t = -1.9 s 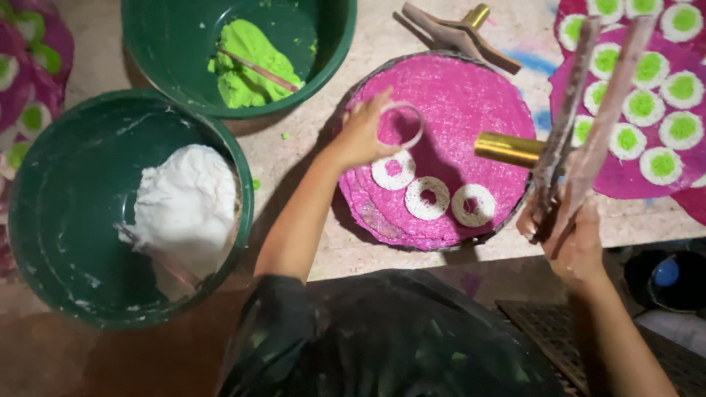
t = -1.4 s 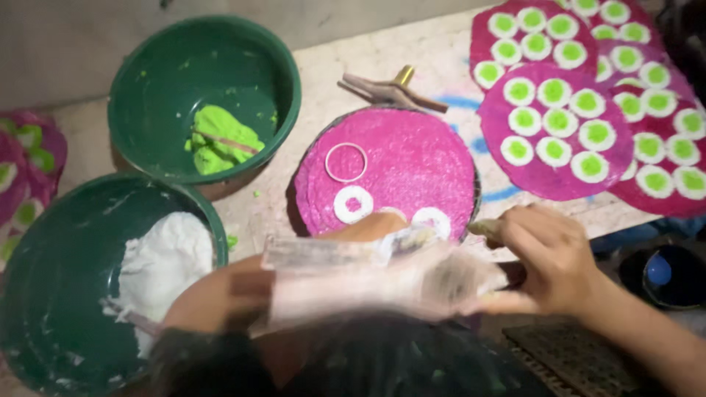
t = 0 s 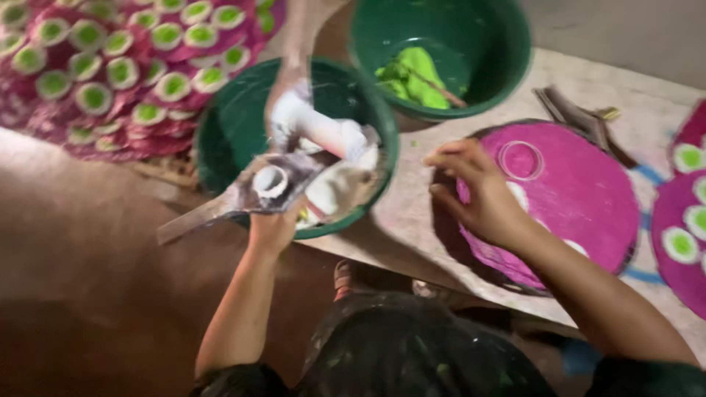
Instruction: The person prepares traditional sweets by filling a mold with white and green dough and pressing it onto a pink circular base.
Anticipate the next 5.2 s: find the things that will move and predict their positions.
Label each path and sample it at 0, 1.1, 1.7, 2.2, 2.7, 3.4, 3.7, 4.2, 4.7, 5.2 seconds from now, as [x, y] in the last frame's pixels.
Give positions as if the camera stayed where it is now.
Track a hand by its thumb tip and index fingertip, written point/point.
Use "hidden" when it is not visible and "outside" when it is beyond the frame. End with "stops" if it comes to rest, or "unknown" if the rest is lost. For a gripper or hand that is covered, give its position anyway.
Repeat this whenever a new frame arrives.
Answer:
wooden dough press with brass barrel: [276, 176] [224, 184] [270, 179] [255, 168] [253, 183] [249, 173] [267, 175] [236, 151] [249, 147] [294, 165]
wooden dough stick: [314, 210] [319, 219] [375, 138] [360, 153] [369, 162] [365, 151] [325, 176] [307, 198] [320, 202] [320, 217]
left hand: [305, 193]/[292, 173] [248, 180]/[228, 168] [277, 181]/[264, 141] [262, 172]/[261, 158] [263, 194]/[242, 159] [246, 178]/[235, 151] [278, 183]/[262, 140] [245, 149]/[219, 129] [257, 154]/[242, 133] [286, 215]/[312, 181]
right hand: [437, 193]/[430, 164] [342, 221]/[318, 222] [350, 163]/[336, 154] [371, 170]/[349, 160] [362, 185]/[337, 163] [363, 172]/[345, 161] [287, 191]/[284, 182] [302, 212]/[292, 186] [317, 209]/[314, 189] [364, 173]/[377, 115]

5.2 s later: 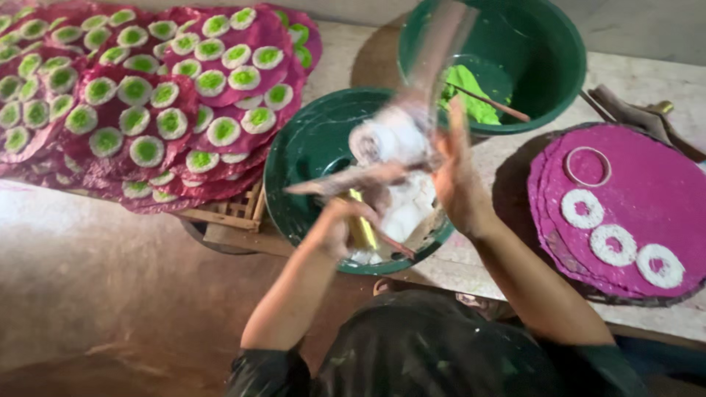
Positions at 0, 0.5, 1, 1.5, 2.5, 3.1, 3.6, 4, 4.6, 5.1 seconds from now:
wooden dough press with brass barrel: [377, 168] [508, 257] [685, 238] outside outside outside outside outside outside outside
round tray stacked with pink mats: [618, 212] [618, 212] [618, 212] [604, 197] [606, 222] [618, 203] [625, 196] [628, 204] [617, 200] [666, 174]
left hand: [368, 219]/[388, 183] [501, 270]/[497, 249] [647, 246]/[672, 227] [557, 139]/[539, 124] [538, 240]/[536, 223] [556, 245]/[551, 230] [573, 248]/[564, 229] [568, 259]/[569, 247] [558, 258]/[559, 245] [597, 201]/[578, 167]
right hand: [468, 167]/[462, 106] [578, 301]/[603, 270] outside outside outside outside outside outside outside outside

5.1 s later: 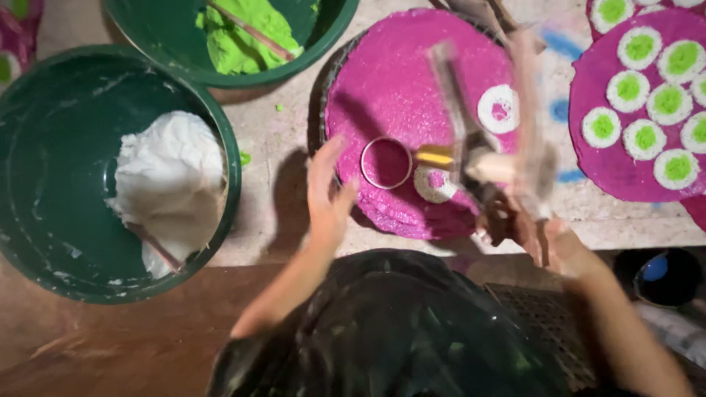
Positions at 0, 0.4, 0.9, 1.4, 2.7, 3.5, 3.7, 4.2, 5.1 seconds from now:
wooden dough press with brass barrel: [485, 165] [445, 181] [407, 150] [416, 135] [578, 154] [482, 166] [475, 147] [449, 116] [495, 113]
thin white ring mold: [386, 162] [386, 162] [386, 162] [386, 162] [396, 160] [427, 133] stops
left hand: [361, 179]/[340, 140] [336, 117]/[367, 81] [295, 85]/[313, 83] [318, 74]/[336, 77] [391, 191]/[389, 122] [404, 71]/[463, 50] [365, 38]/[409, 52] [354, 41]/[372, 57] [414, 47]/[443, 51]
right hand: [536, 227]/[485, 191] [523, 188]/[500, 212] [455, 156]/[467, 161] [458, 146]/[480, 181] [654, 203]/[547, 186] [533, 184]/[508, 199] [524, 157]/[509, 188] [488, 124]/[500, 169] [550, 123]/[542, 160]

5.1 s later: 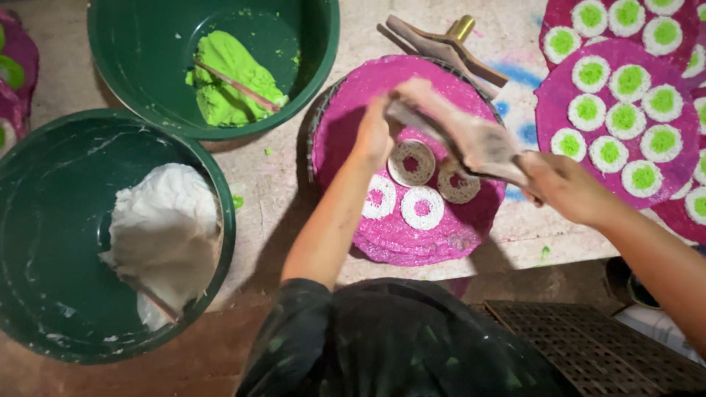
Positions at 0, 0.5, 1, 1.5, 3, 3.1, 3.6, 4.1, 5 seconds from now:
wooden dough press with brass barrel: [474, 146] [587, 172] [589, 196] [460, 323] outside outside outside outside outside
thin white ring mold: [411, 163] [413, 156] [409, 106] stops
wooden dough stick: [154, 300] [154, 300] [154, 300] [154, 300] [154, 300] [154, 300] [154, 300] [154, 300] [90, 252]
left hand: [394, 90]/[421, 91] [408, 185]/[420, 121] [464, 166]/[482, 86] [429, 328]/[444, 312] outside outside outside outside outside
right hand: [525, 153]/[522, 185] [629, 212]/[556, 208] [601, 242]/[556, 227] [532, 366]/[502, 275] outside outside outside [74, 278]/[60, 276] [79, 268]/[76, 263]

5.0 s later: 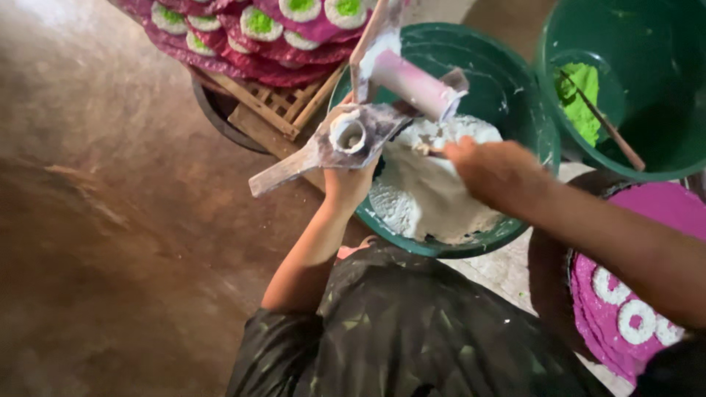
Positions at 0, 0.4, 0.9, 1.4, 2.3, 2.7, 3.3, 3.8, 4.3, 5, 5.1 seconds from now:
wooden dough press with brass barrel: [351, 127] [359, 126] [372, 120] [446, 155] [396, 103] [404, 100] [508, 129] [628, 275] outside outside outside
round tray stacked with pink mats: [656, 276] [656, 276] [656, 276] [656, 276] [656, 276] [656, 276] [656, 276] [656, 276] [656, 276] [616, 269] [624, 275]
wooden dough stick: [463, 157] [467, 201] [490, 247] [534, 168] [480, 162] [480, 172] [485, 188] stops
left hand: [384, 133]/[369, 117] [392, 132]/[375, 107] [401, 127]/[383, 106] [447, 176]/[463, 121] [400, 120]/[398, 78] [404, 106]/[401, 38] [462, 185]/[491, 161] [609, 288]/[606, 255] outside [574, 223]/[569, 214] [574, 252]/[565, 233]
right hand: [465, 165]/[458, 157] [472, 210]/[441, 191] [532, 276]/[509, 249] [536, 186]/[512, 173] [474, 182]/[473, 156] [482, 183]/[476, 158] [628, 157]/[632, 86] [695, 339]/outside outside outside outside

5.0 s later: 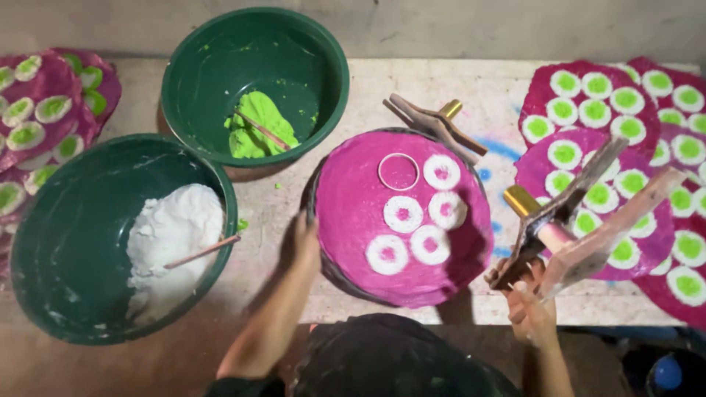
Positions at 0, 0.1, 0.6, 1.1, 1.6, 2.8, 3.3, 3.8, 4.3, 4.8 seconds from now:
wooden dough press with brass barrel: [546, 229] [535, 229] [490, 225] [470, 215] [384, 176] [369, 153] [459, 175] [537, 217] [517, 255] [409, 234]
thin white ring mold: [398, 172] [398, 172] [398, 172] [362, 187] [353, 180] [353, 180] [354, 179] [371, 200] [388, 249] [389, 250]
left hand: [317, 218]/[319, 211] [324, 244]/[318, 230] [341, 227]/[318, 184] [364, 207]/[344, 159] [301, 122]/[323, 107] [296, 102]/[310, 106] [362, 167]/[358, 129] [372, 232]/[364, 169] [396, 276]/[385, 212] [316, 175]/[341, 190]
right hand: [516, 285]/[519, 256] [508, 283]/[515, 253] [468, 282]/[470, 258] [455, 274]/[459, 248] [425, 177]/[422, 217] [392, 165]/[405, 192] [492, 181]/[476, 202] [572, 254]/[516, 250] [540, 281]/[502, 281] [450, 243]/[459, 277]

